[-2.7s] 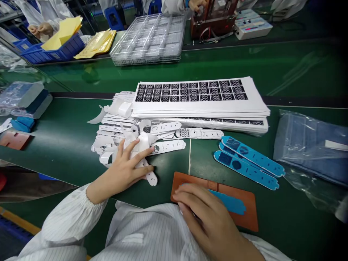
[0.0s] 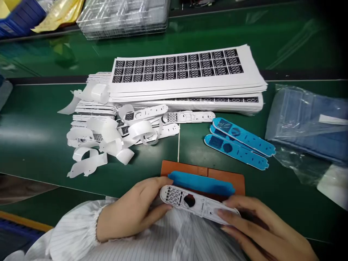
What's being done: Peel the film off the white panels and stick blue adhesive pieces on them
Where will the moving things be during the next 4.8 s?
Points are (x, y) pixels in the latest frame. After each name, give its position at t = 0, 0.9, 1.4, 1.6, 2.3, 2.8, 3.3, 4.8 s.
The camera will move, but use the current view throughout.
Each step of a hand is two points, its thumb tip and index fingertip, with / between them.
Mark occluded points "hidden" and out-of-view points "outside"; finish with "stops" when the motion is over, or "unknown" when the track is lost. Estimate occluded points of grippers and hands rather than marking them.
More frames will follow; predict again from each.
white printed panel: (200, 205) (203, 187) (204, 185) (205, 184) (204, 184) (242, 138) (243, 133) (243, 133)
blue adhesive piece: (201, 184) (201, 184) (201, 184) (201, 184) (199, 183) (242, 138) (243, 133) (243, 133)
left hand: (168, 206)/(175, 181) (177, 184)/(178, 173) (173, 182)/(178, 174) (174, 182)/(178, 174) (177, 183)/(179, 175) (172, 174)/(176, 156) (171, 188)/(172, 161) (170, 188)/(171, 162)

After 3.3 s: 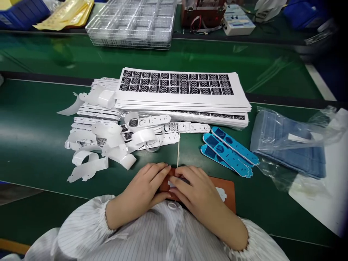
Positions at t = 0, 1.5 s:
right hand: (172, 183)/(168, 181) (170, 192)/(169, 181)

